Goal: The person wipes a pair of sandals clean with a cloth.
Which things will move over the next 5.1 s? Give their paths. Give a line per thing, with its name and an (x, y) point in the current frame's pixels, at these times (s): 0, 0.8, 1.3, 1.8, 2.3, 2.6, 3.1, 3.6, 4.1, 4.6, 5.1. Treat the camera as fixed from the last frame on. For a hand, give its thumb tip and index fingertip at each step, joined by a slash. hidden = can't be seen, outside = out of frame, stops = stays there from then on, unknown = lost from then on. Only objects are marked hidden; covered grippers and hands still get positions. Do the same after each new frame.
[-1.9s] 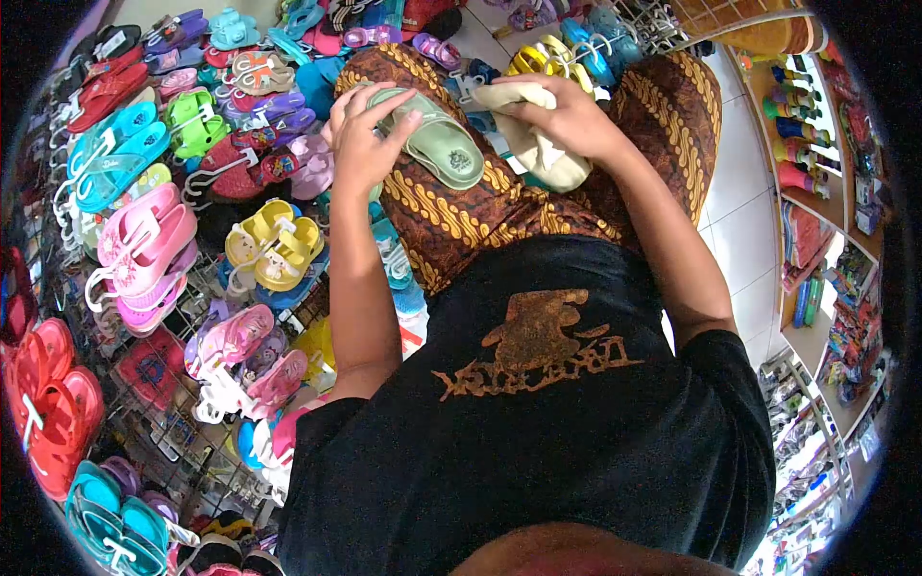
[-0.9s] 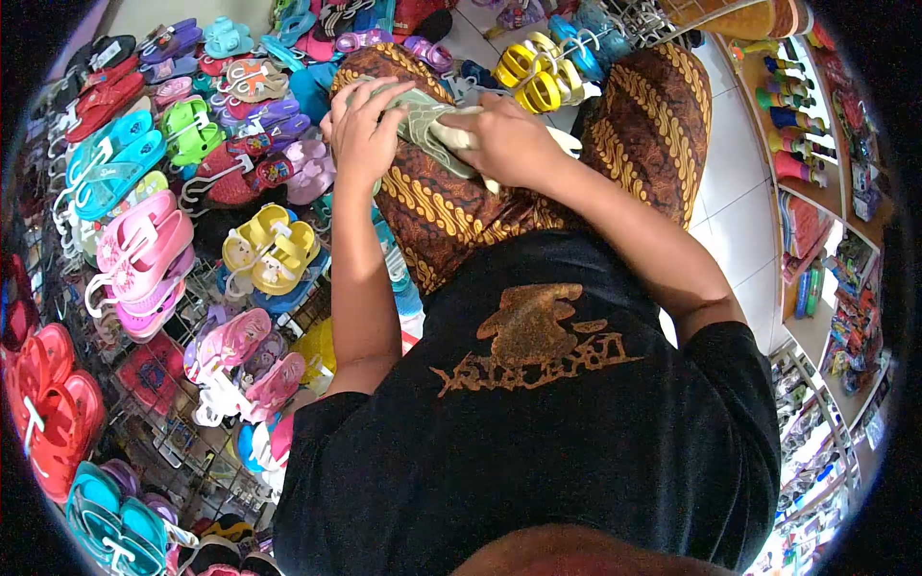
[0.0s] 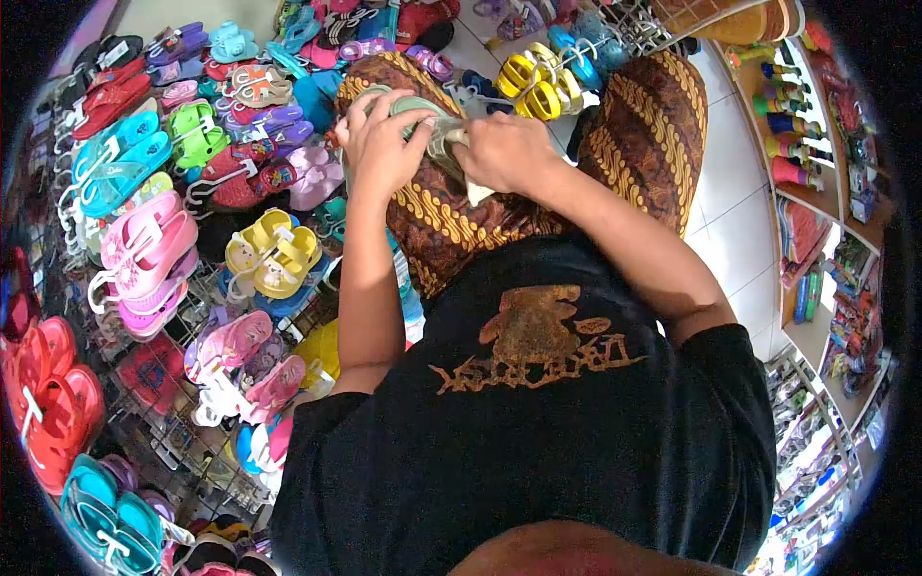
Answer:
pale green sandal: (425, 127) (436, 133) (430, 108) (450, 118) (462, 114) (473, 120) (479, 121) (447, 100) (398, 118) (390, 118) (389, 114)
pale green sandal: hidden (363, 146) (433, 170) (436, 175) (422, 170) (448, 174) (438, 174) (443, 184) (435, 172) (440, 187) (433, 171)
pale yellow cloth: (473, 166) (525, 184) (522, 158) (519, 145) (534, 163) (518, 189) (513, 192) (536, 221) (518, 140) (489, 157) (497, 164)
left hand: (431, 127)/(427, 117) (345, 107)/(346, 95) (383, 167)/(387, 169) (428, 89)/(432, 82) (439, 83)/(443, 83) (453, 88)/(447, 89) (458, 88)/(447, 88) (407, 81)/(400, 89) (386, 181)/(381, 145) (454, 170)/(376, 146) (425, 160)/(377, 142)
right hand: (456, 148)/(484, 142) (499, 161)/(478, 150) (498, 128)/(472, 112) (501, 128)/(478, 112) (479, 206)/(439, 175) (514, 210)/(483, 190) (485, 218)/(453, 193) (509, 218)/(501, 205) (500, 88)/(483, 97) (478, 127)/(460, 124) (501, 230)/(451, 213)

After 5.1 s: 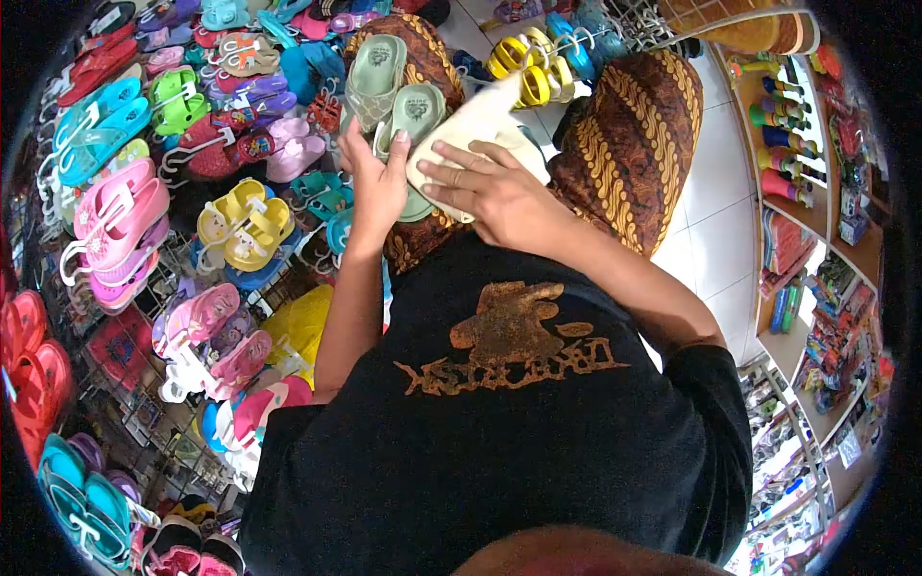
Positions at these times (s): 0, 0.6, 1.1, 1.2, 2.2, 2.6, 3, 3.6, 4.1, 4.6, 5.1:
pale green sandal: (372, 86) (368, 85) (357, 85) (359, 84) (368, 85) (374, 83) (377, 82) (382, 81) (391, 80) stops
pale green sandal: (411, 147) (411, 149) (402, 145) (404, 145) (424, 145) (430, 146) (431, 144) (434, 145) (437, 145) (441, 155) (445, 155)
pale yellow cloth: (478, 144) (483, 106) (473, 88) (451, 79) (512, 112) (482, 125) (484, 124) (491, 129) (508, 117) (486, 128) (503, 140)
left hand: (404, 135)/(357, 115) (391, 133)/(361, 109) (383, 131)/(355, 110) (384, 131)/(355, 110) (397, 144)/(351, 117) (413, 138)/(359, 110) (409, 137)/(361, 108) (410, 137)/(365, 109) (420, 140)/(373, 107) (420, 141)/(378, 107) (428, 147)/(375, 111)
right hand: (477, 212)/(426, 190) (464, 135)/(437, 94) (465, 104)/(438, 62) (449, 100)/(419, 56) (514, 114)/(500, 75) (434, 93)/(437, 72) (416, 103)/(468, 86) (431, 90)/(463, 84) (464, 46)/(461, 79) (419, 85)/(486, 95) (457, 105)/(464, 108)

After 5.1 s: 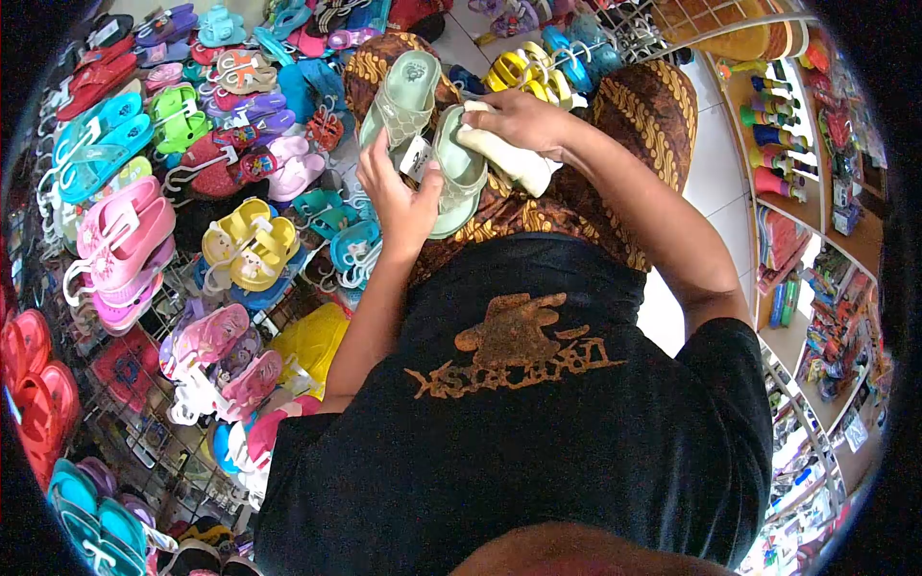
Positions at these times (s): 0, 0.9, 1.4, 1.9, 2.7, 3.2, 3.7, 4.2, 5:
pale green sandal: (402, 104) (408, 103) (410, 102) (406, 103) (404, 111) (390, 137) (449, 196) (442, 153) (440, 154)
pale green sandal: (455, 173) (465, 171) (464, 168) (458, 165) (457, 165) (455, 179) (510, 235) (489, 199) (486, 196)
pale yellow cloth: (509, 156) (551, 116) (473, 47) (478, 43) (439, 73) (449, 86) (473, 145) (500, 72) (486, 82)
left hand: (437, 165)/(384, 130) (445, 159)/(385, 123) (443, 157)/(390, 119) (431, 155)/(388, 122) (424, 152)/(393, 120) (411, 167)/(366, 142) (490, 227)/(440, 166) (472, 178)/(441, 156) (467, 175)/(442, 160)
right hand: (463, 122)/(468, 125) (516, 64)/(522, 87) (470, 3)/(482, 1) (475, 11)/(479, 10) (428, 81)/(426, 58) (437, 94)/(432, 72) (467, 164)/(455, 132) (486, 111)/(485, 74) (496, 119)/(473, 106)

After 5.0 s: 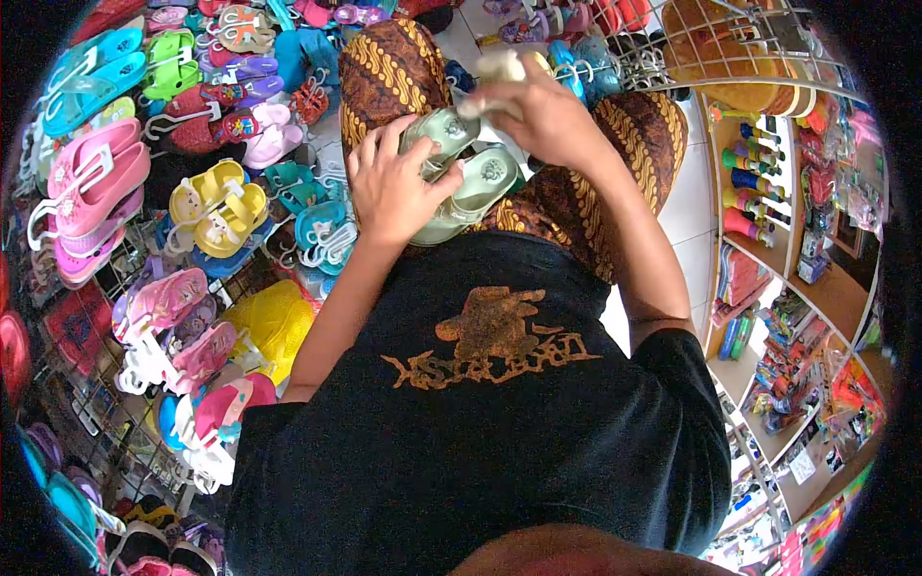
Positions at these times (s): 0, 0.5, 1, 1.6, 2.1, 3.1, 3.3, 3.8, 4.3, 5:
pale green sandal: (432, 144) (441, 136) (456, 132) (413, 156) (372, 73) (398, 90) (401, 91) (457, 120) (484, 136) (488, 190)
pale green sandal: (470, 193) (462, 195) (470, 195) (455, 192) (409, 128) (418, 170) (441, 148) (451, 181) (450, 141) (416, 231)
pale yellow cloth: (494, 82) (533, 119) (518, 133) (520, 144) (535, 118) (455, 103) (485, 89) (484, 81) (542, 78) (518, 112)
left hand: (456, 169)/(433, 150) (457, 167)/(433, 147) (479, 192)/(474, 158) (455, 217)/(427, 182) (379, 92)/(407, 61) (383, 87)/(438, 67) (395, 83)/(449, 66) (444, 97)/(474, 92) (474, 133)/(479, 138) (474, 214)/(455, 188)
right hand: (497, 119)/(477, 103) (517, 106)/(505, 94) (499, 126)/(492, 110) (506, 144)/(498, 126) (530, 93)/(519, 77) (421, 159)/(440, 92) (475, 92)/(489, 65) (462, 106)/(462, 71) (569, 55)/(531, 47) (519, 96)/(502, 86)

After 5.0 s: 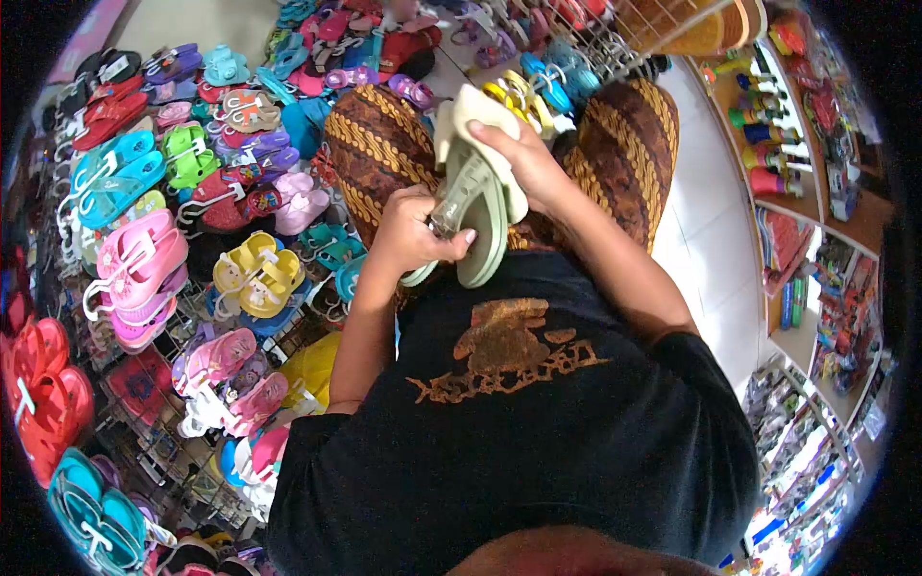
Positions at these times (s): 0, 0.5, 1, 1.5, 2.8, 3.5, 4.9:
pale green sandal: (475, 216) (436, 115) (287, 93) (325, 58) (373, 96) (389, 119) (353, 174)
pale green sandal: (421, 268) (450, 177) (364, 152) (368, 187) (425, 180) (461, 140) (415, 204)
pale yellow cloth: (483, 137) (532, 147) (449, 108) (441, 216) (557, 218) (523, 235) (493, 230)
left hand: (469, 242)/(449, 221) (433, 135)/(448, 131) (292, 115)/(306, 110) (278, 109)/(311, 91) (357, 110)/(374, 117) (410, 152)/(407, 115) (398, 199)/(364, 198)
right hand: (475, 123)/(464, 118) (542, 101)/(519, 106) (436, 65)/(442, 15) (412, 182)/(393, 143) (455, 277)/(450, 263) (488, 185)/(459, 143) (472, 234)/(454, 211)

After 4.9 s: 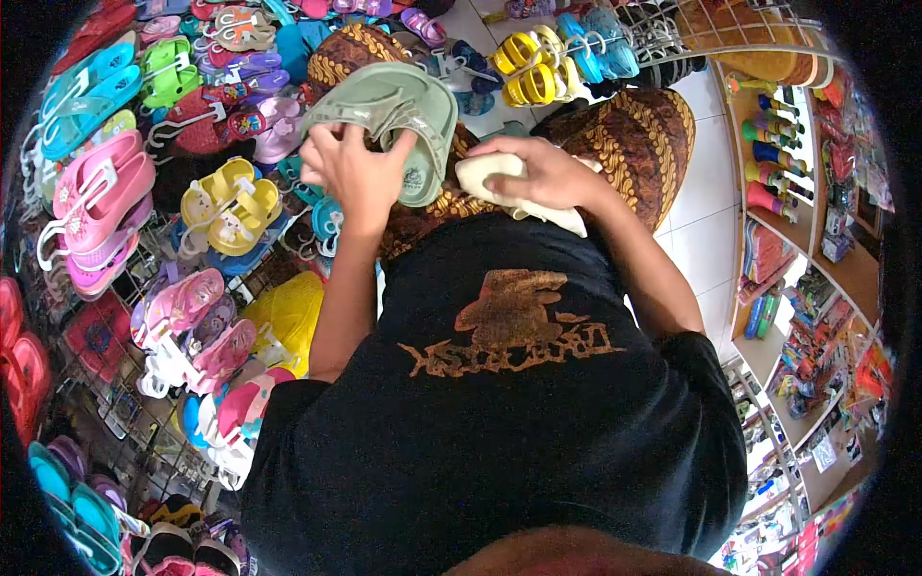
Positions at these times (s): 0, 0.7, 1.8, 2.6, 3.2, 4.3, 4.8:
pale green sandal: (426, 144) (420, 139) (422, 150) (453, 116) (440, 112) (447, 145) (442, 156)
pale yellow cloth: (511, 187) (494, 125) (497, 185) (487, 181) (492, 171) (516, 156) (480, 156)
left hand: (408, 135)/(369, 129) (388, 131)/(351, 108) (395, 141)/(366, 143) (349, 108)/(325, 105) (323, 111)/(324, 69) (469, 68)/(438, 70) (452, 79)/(440, 78)
right hand: (489, 187)/(471, 158) (484, 96)/(464, 70) (465, 210)/(427, 188) (466, 166)/(464, 133) (471, 170)/(428, 118) (474, 160)/(481, 139) (449, 161)/(447, 142)

